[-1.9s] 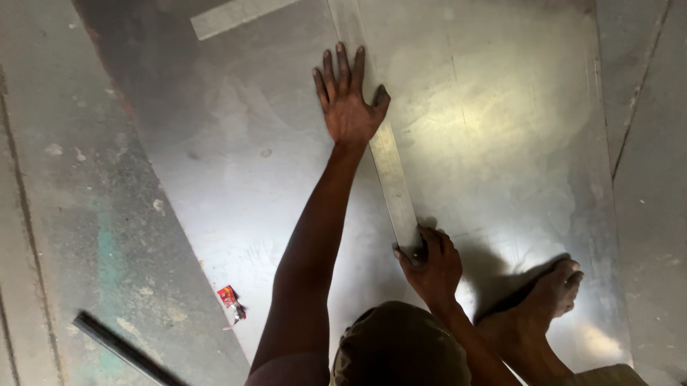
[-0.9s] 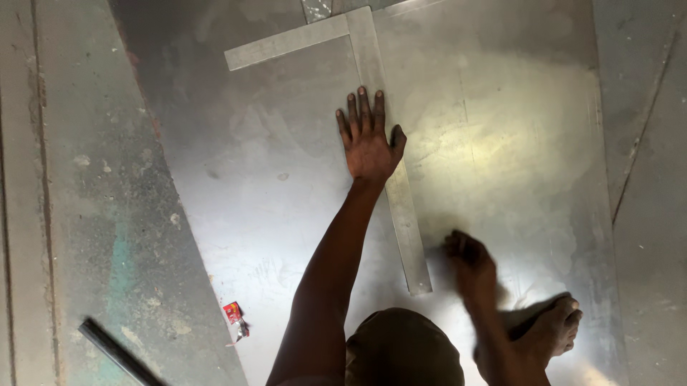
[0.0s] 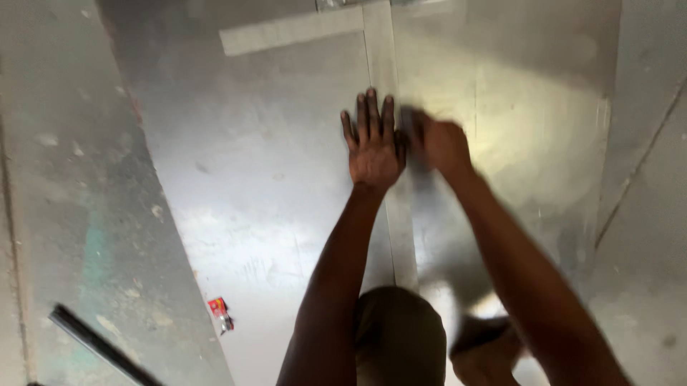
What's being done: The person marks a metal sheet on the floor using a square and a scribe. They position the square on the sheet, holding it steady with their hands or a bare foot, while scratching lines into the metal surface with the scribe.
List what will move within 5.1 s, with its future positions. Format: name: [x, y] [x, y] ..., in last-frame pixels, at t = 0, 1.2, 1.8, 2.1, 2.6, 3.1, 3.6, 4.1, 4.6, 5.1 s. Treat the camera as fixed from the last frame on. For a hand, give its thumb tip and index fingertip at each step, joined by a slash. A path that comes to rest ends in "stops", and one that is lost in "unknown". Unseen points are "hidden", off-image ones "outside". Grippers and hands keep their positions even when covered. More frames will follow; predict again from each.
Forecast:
L-shaped steel square: [395, 182] [353, 187] [346, 191] [324, 159] [284, 232] [292, 227] stops
small metal scribe: [408, 120] [373, 298] [366, 300] [348, 314] [459, 255] [411, 270] [383, 246] [375, 239] [376, 244] [373, 238]
left hand: [397, 138]/[386, 100] [358, 146]/[333, 108] [345, 140]/[317, 105] [344, 188]/[307, 162] [263, 250]/[249, 217] [266, 249]/[251, 220] stops
right hand: [415, 136]/[410, 122] [361, 304]/[385, 278] [358, 306]/[374, 287] [338, 322]/[349, 310] [458, 263]/[461, 250] [413, 270]/[410, 260] [384, 248]/[383, 238] [371, 241]/[373, 234] stops

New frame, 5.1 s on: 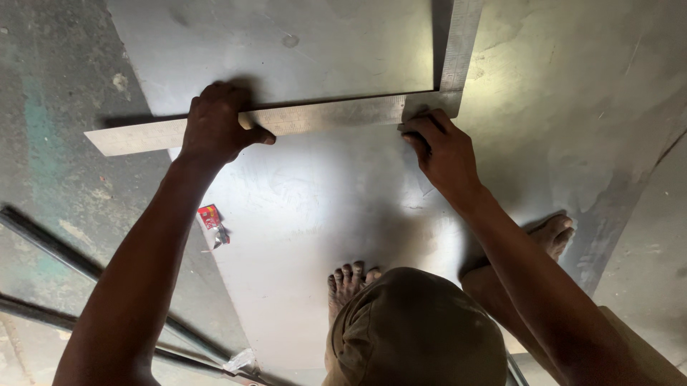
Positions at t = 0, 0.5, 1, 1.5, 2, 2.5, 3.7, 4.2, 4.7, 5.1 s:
L-shaped steel square: [303, 119] [300, 113] [299, 117] [299, 119] [297, 118] [345, 97] [383, 47] [383, 55] [383, 52] [383, 45]
small metal scribe: [407, 132] [405, 152] [396, 129] [402, 164] [392, 136] [412, 200] [390, 206] stops
left hand: [270, 143]/[248, 111] [271, 142]/[248, 105] [271, 144]/[249, 108] [271, 142]/[247, 110] [271, 141]/[247, 108] [302, 145]/[284, 121] outside outside outside outside
right hand: [406, 137]/[408, 129] [402, 164]/[400, 158] [401, 133]/[399, 131] [401, 151]/[397, 149] [394, 135]/[391, 130] [408, 200]/[406, 184] [377, 207]/[405, 182] [370, 207]/[404, 180] stops

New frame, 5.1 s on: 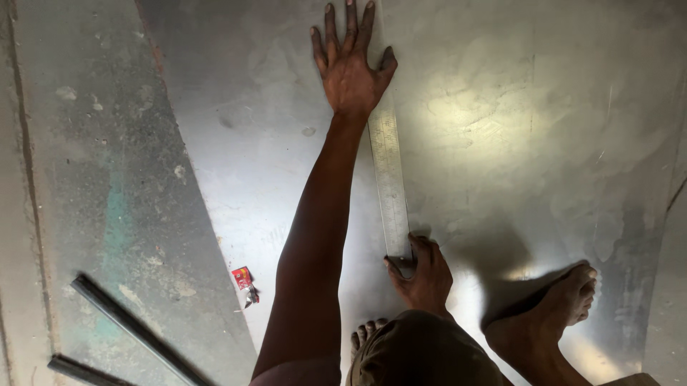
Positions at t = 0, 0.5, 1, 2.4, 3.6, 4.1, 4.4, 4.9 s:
L-shaped steel square: [383, 127] [387, 139] [388, 150] [381, 149] [378, 148] [380, 148] [379, 149] [375, 144]
small metal scribe: [400, 262] [400, 261] [418, 251] [433, 248] [391, 264] [393, 261] [409, 251] outside
left hand: [390, 49]/[369, 2] [393, 72]/[370, 30] [394, 84]/[369, 43] [389, 84]/[360, 44] [384, 90]/[359, 46] stops
right hand: [386, 262]/[412, 236] [386, 262]/[412, 236] [407, 249]/[424, 228] [426, 252]/[429, 232] [382, 259]/[406, 235] [386, 256]/[402, 233] [402, 244]/[414, 224] outside

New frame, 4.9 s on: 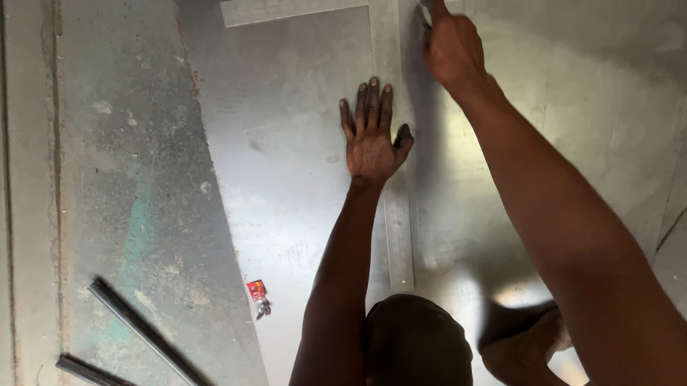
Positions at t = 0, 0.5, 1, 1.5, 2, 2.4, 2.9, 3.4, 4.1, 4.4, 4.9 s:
small metal scribe: [424, 15] [412, 161] [402, 280] [396, 288] [397, 288] [396, 288] [399, 284] [434, 44] [420, 149] [414, 188] hidden
left hand: [407, 129]/[386, 86] [395, 117]/[387, 82] [400, 124]/[374, 87] [400, 126]/[375, 88] [401, 127]/[377, 89] [401, 127]/[381, 87] [401, 129]/[381, 90] [401, 127]/[382, 87] [390, 120]/[380, 85] stops
right hand: [431, 29]/[428, 6] [437, 217]/[439, 213] [393, 285]/[414, 267] [384, 287]/[410, 264] [384, 286]/[409, 263] [384, 288]/[408, 264] [389, 286]/[412, 263] [439, 61]/[441, 36] [431, 225]/[428, 205] [421, 203]/[416, 179] [445, 287]/[434, 261]

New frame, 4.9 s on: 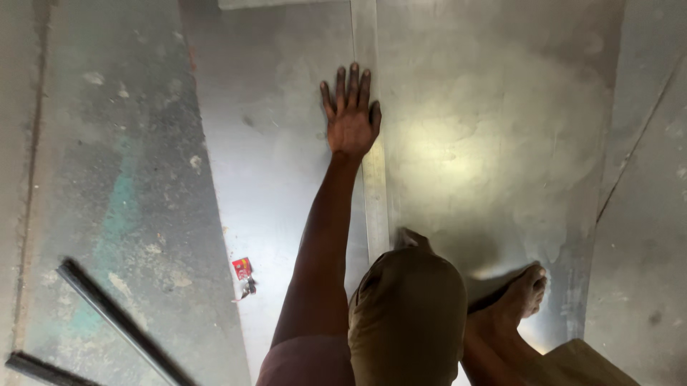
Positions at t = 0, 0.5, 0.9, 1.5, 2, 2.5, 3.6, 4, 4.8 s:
L-shaped steel square: [374, 159] [365, 116] [341, 117] [333, 112] [330, 111] [175, 144] [256, 62] [265, 55] [267, 60]
small metal scribe: hidden hidden hidden [604, 240] [582, 148] [514, 159] [512, 121] [418, 66] [381, 41]
left hand: [376, 104]/[366, 71] [370, 210]/[352, 198] [338, 214]/[326, 209] [326, 213]/[323, 212] [326, 211]/[323, 213] [103, 198]/[51, 192] [181, 73]/[158, 49] [188, 73]/[163, 47] [185, 73]/[163, 46]
right hand: [425, 254]/[415, 230] [440, 239]/[428, 218] [456, 224]/[438, 207] [619, 248]/[616, 233] [581, 165]/[588, 145] [508, 167]/[547, 115] [516, 115]/[511, 102] [418, 69]/[411, 53] [384, 48]/[382, 38]

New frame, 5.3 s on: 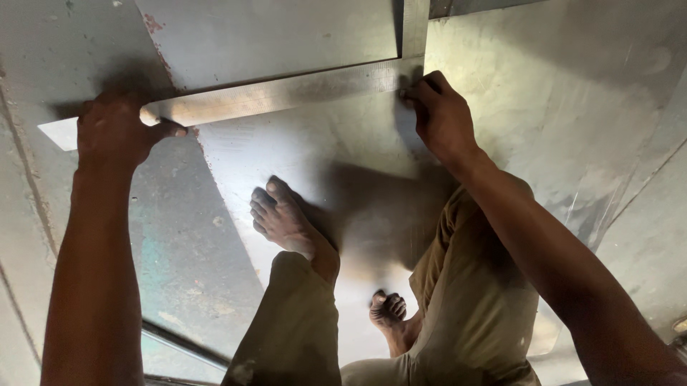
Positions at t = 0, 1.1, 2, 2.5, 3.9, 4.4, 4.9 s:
small metal scribe: [405, 96] [413, 98] [397, 132] [389, 150] [409, 93] [412, 117] [415, 138]
right hand: [413, 102]/[406, 97] [420, 108]/[416, 99] [408, 194]/[400, 193] [394, 159]/[387, 139] [415, 100]/[410, 93] [424, 122]/[412, 121] [415, 151]/[413, 138]

